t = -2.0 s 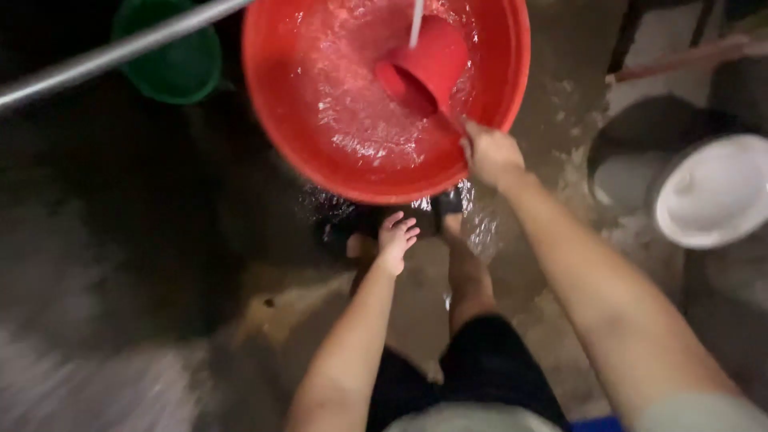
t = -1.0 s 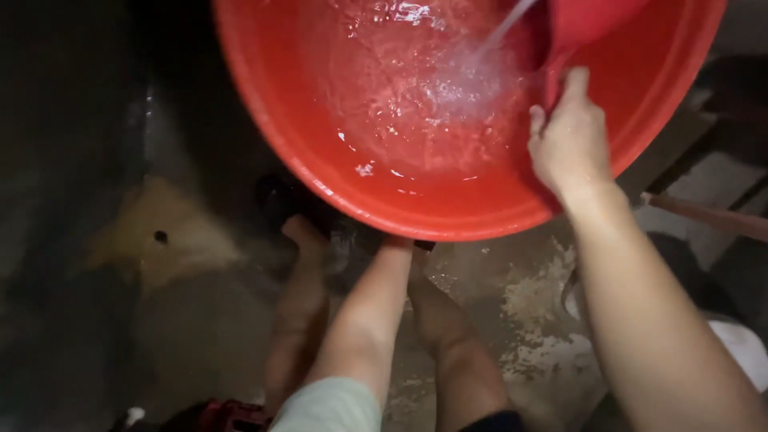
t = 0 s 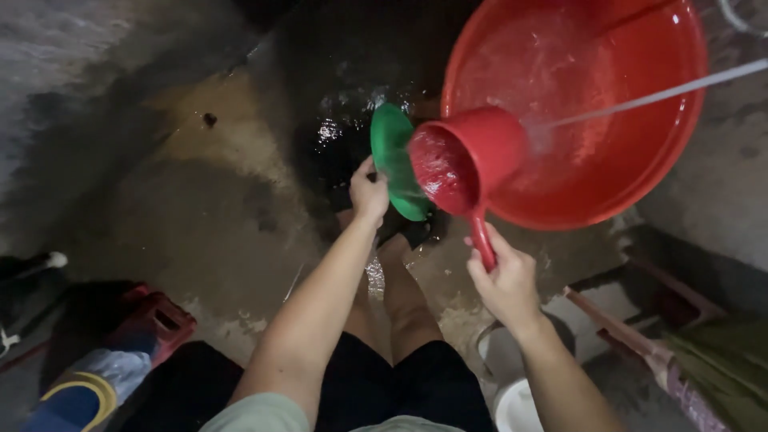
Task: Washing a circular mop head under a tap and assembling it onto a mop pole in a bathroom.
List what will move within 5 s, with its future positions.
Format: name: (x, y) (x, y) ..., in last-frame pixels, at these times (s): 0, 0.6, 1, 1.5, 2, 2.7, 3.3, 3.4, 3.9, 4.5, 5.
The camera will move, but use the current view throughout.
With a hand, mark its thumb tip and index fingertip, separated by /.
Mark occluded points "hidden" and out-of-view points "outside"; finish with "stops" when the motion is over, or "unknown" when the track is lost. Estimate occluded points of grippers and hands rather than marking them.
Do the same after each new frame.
red plastic water dipper: (468, 162) (411, 151) (369, 153) (551, 135) (475, 154) (430, 129) (503, 128) stops
round green bucket lid: (396, 160) (345, 121) (304, 159) (345, 130) (378, 155) (366, 73) (360, 57) (361, 30) outside outside outside
left hand: (382, 170)/(374, 155) (348, 155)/(337, 134) (358, 166)/(347, 145) (340, 166)/(337, 137) (380, 147)/(372, 131) (368, 101)/(359, 81) (343, 53)/(333, 47) (340, 14)/(333, 14) outside outside outside
right hand: (474, 253)/(479, 220) (422, 242)/(419, 211) (417, 244)/(403, 214) (519, 184)/(524, 181) (474, 235)/(485, 204) (417, 201)/(426, 170) (359, 73)/(359, 47) (373, 33)/(367, 18) outside outside outside

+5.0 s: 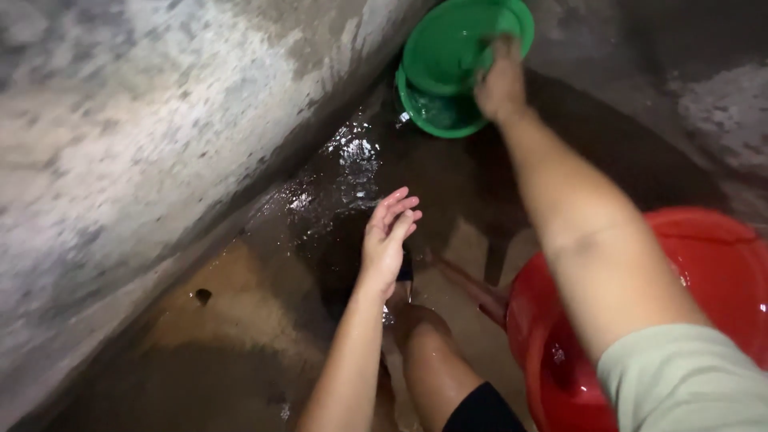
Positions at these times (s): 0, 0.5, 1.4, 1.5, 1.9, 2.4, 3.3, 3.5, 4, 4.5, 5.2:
round green bucket lid: (466, 44) (461, 60) stops
large red plastic basin: (672, 306) (672, 306) (672, 306) (672, 306) (672, 306) (672, 306) (640, 320) (648, 347) (676, 403) (659, 407) outside
left hand: (408, 211)/(406, 191) (369, 309)/(383, 305) outside outside outside outside outside outside outside outside (681, 295)/(680, 303)
right hand: (482, 74)/(490, 37) (423, 236)/(415, 233) outside outside outside outside/(634, 427) (664, 399)/(646, 381) (678, 424)/(660, 404) outside outside outside

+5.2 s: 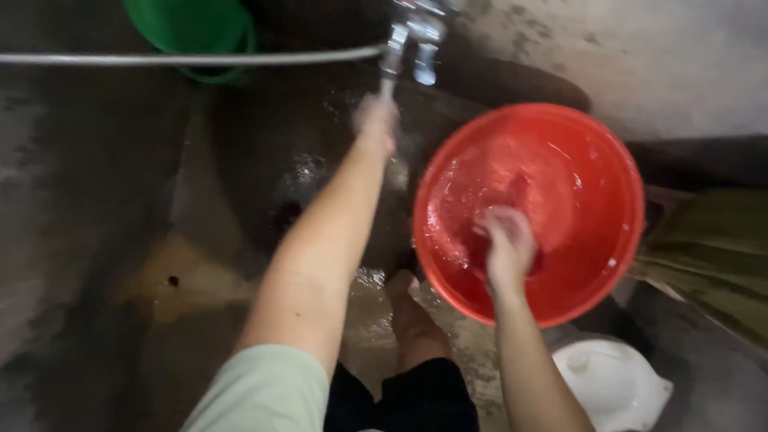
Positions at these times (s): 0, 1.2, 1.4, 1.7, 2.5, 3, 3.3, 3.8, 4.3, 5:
circular green string mop head: hidden outside outside outside outside (37, 21) (52, 71) (190, 147) (362, 125) (393, 114)
left hand: (387, 100)/(390, 107) (89, 107)/(96, 91) (18, 28)/(27, 14) outside outside (57, 55)/(80, 50) (70, 106)/(93, 96) (207, 149)/(226, 157) (371, 146)/(362, 144) (388, 126)/(392, 138)
right hand: (492, 217)/(494, 210) (255, 95)/(269, 97) outside outside outside outside outside (325, 199)/(335, 183) (385, 136)/(379, 136) (400, 140)/(385, 139)

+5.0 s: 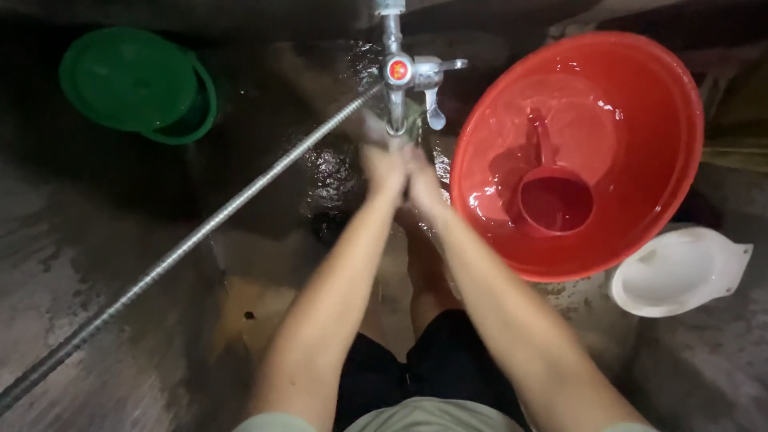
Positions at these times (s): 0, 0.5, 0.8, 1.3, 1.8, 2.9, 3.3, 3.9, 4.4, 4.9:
circular green string mop head: (401, 130) (384, 156) (394, 166) (401, 142) (393, 179) (404, 175) (408, 155) (409, 171) (390, 179) (403, 147)
left hand: (395, 132)/(403, 140) (383, 116)/(384, 123) (389, 124)/(380, 136) (397, 143)/(388, 155) (389, 118)/(395, 138) (398, 147)/(400, 161) (376, 148)/(374, 148) (402, 146)/(402, 163) (391, 143)/(383, 153) (375, 152)/(380, 155)
right hand: (413, 145)/(396, 144) (380, 176)/(381, 159) (407, 144)/(389, 151) (409, 149)/(398, 154) (382, 191)/(391, 165) (421, 142)/(383, 146) (409, 156)/(394, 159) (422, 149)/(394, 158) (386, 194)/(383, 184) (400, 152)/(388, 166)

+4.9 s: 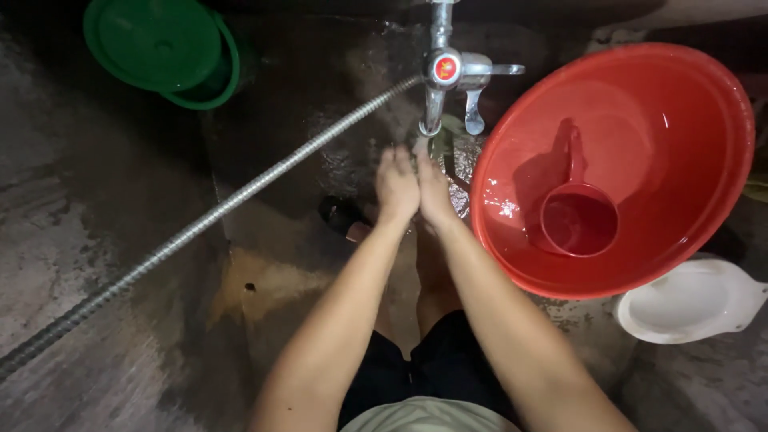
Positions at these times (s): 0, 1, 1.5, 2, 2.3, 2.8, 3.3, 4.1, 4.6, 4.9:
circular green string mop head: (430, 146) (413, 171) (409, 177) (420, 163) (421, 175) (413, 174) (420, 171) (416, 193) (435, 188) (436, 190)
left hand: (398, 147)/(403, 150) (420, 132)/(413, 136) (426, 136)/(413, 147) (418, 149)/(403, 150) (431, 133)/(426, 134) (420, 136)/(407, 153) (420, 119)/(423, 138) (426, 146)/(420, 150) (430, 131)/(428, 119) (437, 126)/(433, 108)
right hand: (424, 151)/(409, 162) (417, 172)/(403, 164) (417, 172)/(403, 164) (407, 186)/(410, 164) (405, 198)/(411, 186) (422, 157)/(413, 160) (405, 193)/(415, 171) (437, 165)/(411, 163) (454, 179)/(442, 194) (451, 176)/(446, 201)

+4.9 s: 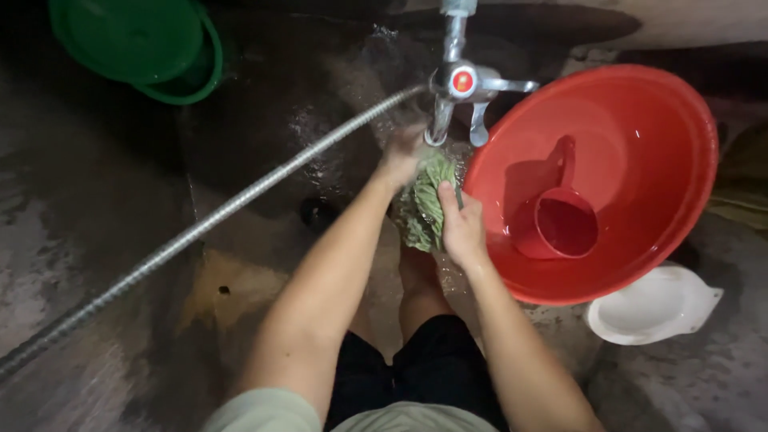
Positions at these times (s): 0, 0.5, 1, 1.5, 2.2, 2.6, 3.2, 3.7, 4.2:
circular green string mop head: (427, 199) (425, 167) (414, 138) (413, 136) (428, 189) (425, 173) (407, 140) (414, 133) (409, 221)
left hand: (428, 136)/(424, 118) (401, 143)/(393, 134) (413, 156)/(398, 142) (407, 126)/(401, 124) (424, 137)/(429, 122) (400, 130)/(401, 127) (400, 129)/(398, 125) (411, 114)/(416, 123) (419, 159)/(417, 158)
right hand: (446, 187)/(438, 211) (464, 142)/(441, 141) (416, 151)/(427, 114) (414, 164)/(410, 149) (443, 204)/(434, 187) (472, 165)/(451, 152) (429, 118)/(406, 128) (432, 139)/(403, 138) (407, 219)/(405, 211)

